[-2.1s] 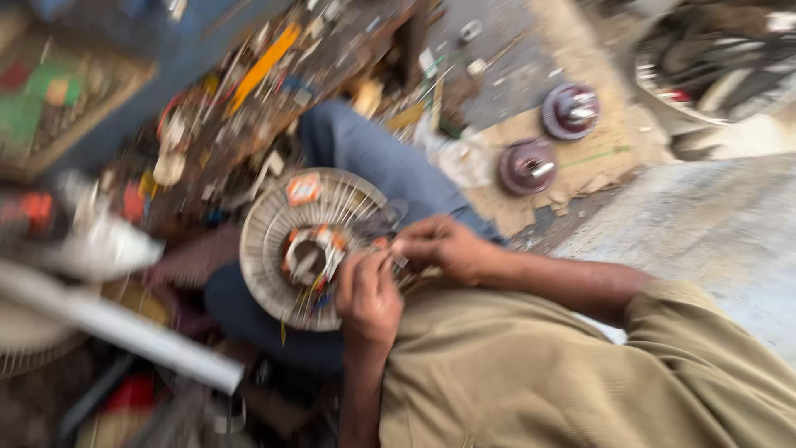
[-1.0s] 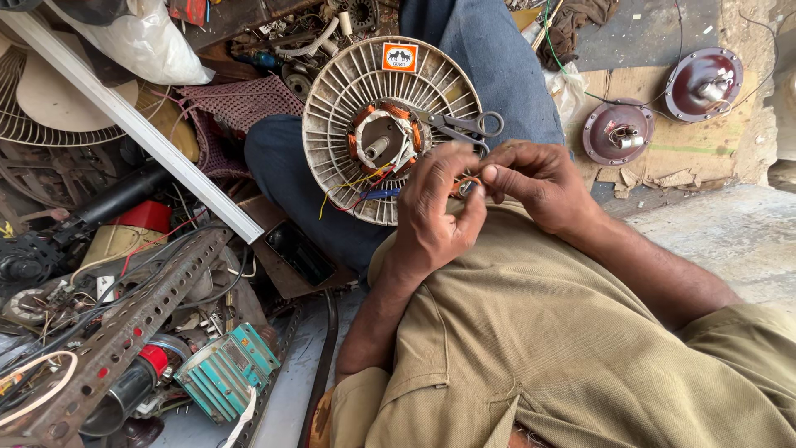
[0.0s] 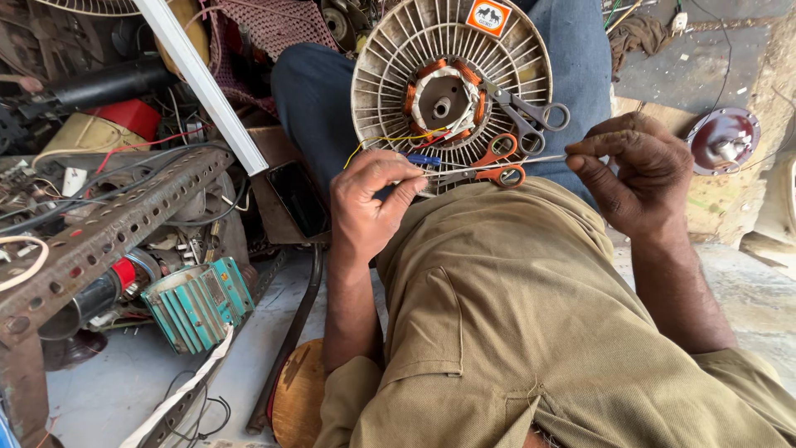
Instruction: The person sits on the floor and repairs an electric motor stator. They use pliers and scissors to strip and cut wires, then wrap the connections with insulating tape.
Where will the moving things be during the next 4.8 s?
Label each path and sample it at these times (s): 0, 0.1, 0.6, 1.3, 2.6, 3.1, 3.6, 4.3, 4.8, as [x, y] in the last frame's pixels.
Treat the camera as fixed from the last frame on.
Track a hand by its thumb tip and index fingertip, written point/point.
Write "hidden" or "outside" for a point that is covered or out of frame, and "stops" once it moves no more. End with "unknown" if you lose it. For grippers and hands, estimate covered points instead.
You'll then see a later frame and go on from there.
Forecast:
copper-wound motor stator: [445, 103] [445, 103] [445, 103] [445, 103] [445, 103] [445, 103] [445, 103] [455, 104] [465, 94]
thin white binding string: [495, 165] [486, 165] [491, 165] [526, 169] [512, 192] [508, 189] [499, 185] [438, 183] [413, 170]
left hand: [425, 177]/[416, 173] [415, 170]/[409, 169] [419, 163]/[415, 162] [452, 174]/[448, 165] [509, 191]/[510, 186] [487, 193]/[488, 182] [493, 220]/[488, 171] [440, 174]/[433, 171] [421, 165]/[411, 161]
right hand: [570, 156]/[577, 154] [559, 158]/[564, 160] [563, 170]/[568, 162] [600, 180]/[603, 174] [516, 204]/[507, 191] [516, 204]/[512, 178] [519, 231]/[509, 211] [455, 142]/[455, 98] [450, 120]/[464, 80]

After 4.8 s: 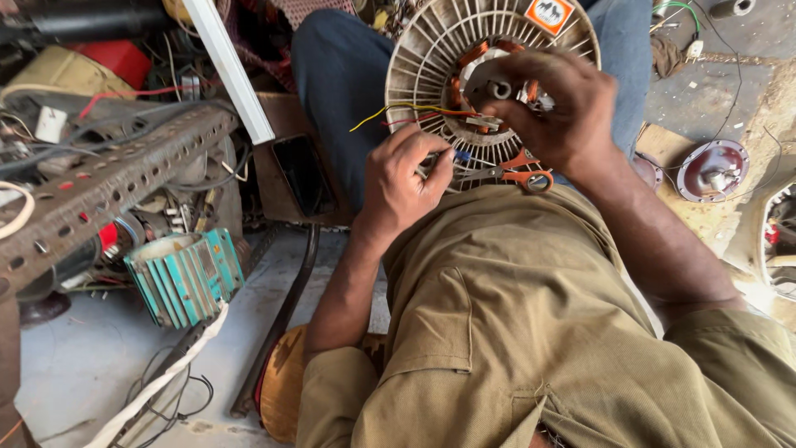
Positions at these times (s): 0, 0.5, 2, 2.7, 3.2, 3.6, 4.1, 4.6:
copper-wound motor stator: [498, 87] [497, 81] [506, 99] [496, 103] stops
thin white binding string: [442, 154] [448, 135] hidden hidden hidden hidden hidden hidden
blue-handled screwdriver: [464, 157] hidden [474, 156] [453, 162] [470, 168] [518, 164] [509, 155] [500, 165]
left hand: [450, 150]/[441, 145] [445, 141]/[436, 140] [458, 159]/[466, 142] [440, 179]/[424, 165] [460, 186]/[451, 173] [513, 212]/[515, 204] [508, 197]/[513, 181] [502, 212]/[505, 202]
right hand: [489, 108]/[512, 68] [464, 135]/[477, 100] [540, 23]/[522, 39] [518, 26]/[506, 40] [521, 27]/[510, 48] [519, 27]/[506, 41] [512, 28]/[503, 48] [516, 13]/[507, 38]

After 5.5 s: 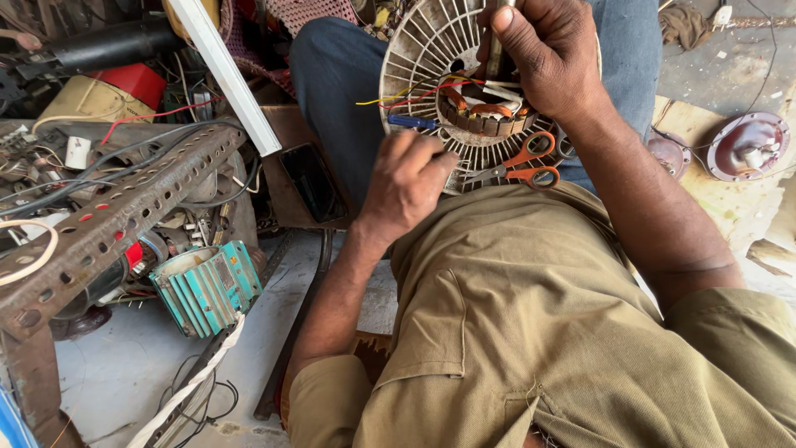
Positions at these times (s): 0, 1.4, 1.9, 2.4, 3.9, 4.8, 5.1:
copper-wound motor stator: [486, 100] [494, 111] [500, 113] [498, 122] [479, 121] [499, 135] [535, 135]
thin white binding string: hidden [494, 108] [486, 117] [496, 129] [473, 156] [495, 135] [505, 132]
left hand: [448, 160]/[449, 155] [486, 122]/[478, 91] [476, 129]/[467, 100] [486, 142]/[480, 129] [463, 166]/[457, 160] [480, 140]/[478, 139] [482, 137]/[476, 131]
right hand: [498, 17]/[489, 32] [511, 119]/[509, 86] [501, 115]/[504, 112] [512, 130]/[513, 123] [494, 46]/[491, 66] [503, 68]/[500, 65] [517, 154]/[510, 124]

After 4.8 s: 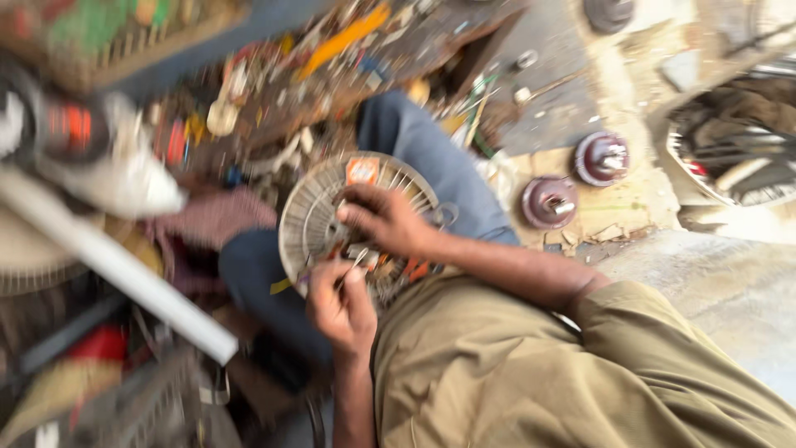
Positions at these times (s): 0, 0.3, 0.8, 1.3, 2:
copper-wound motor stator: [371, 251] [383, 245] [388, 250] [385, 253] [378, 249]
thin white binding string: [359, 259] [366, 253] [367, 254] [370, 250] [372, 249]
left hand: [351, 268]/[350, 267] [355, 262]/[349, 260] [363, 261]/[356, 255] [370, 257]/[363, 251] [370, 258]/[363, 256]
right hand: [343, 214]/[345, 208] [378, 265]/[364, 247] [378, 258]/[372, 251] [382, 259]/[378, 252] [378, 239]/[376, 230]

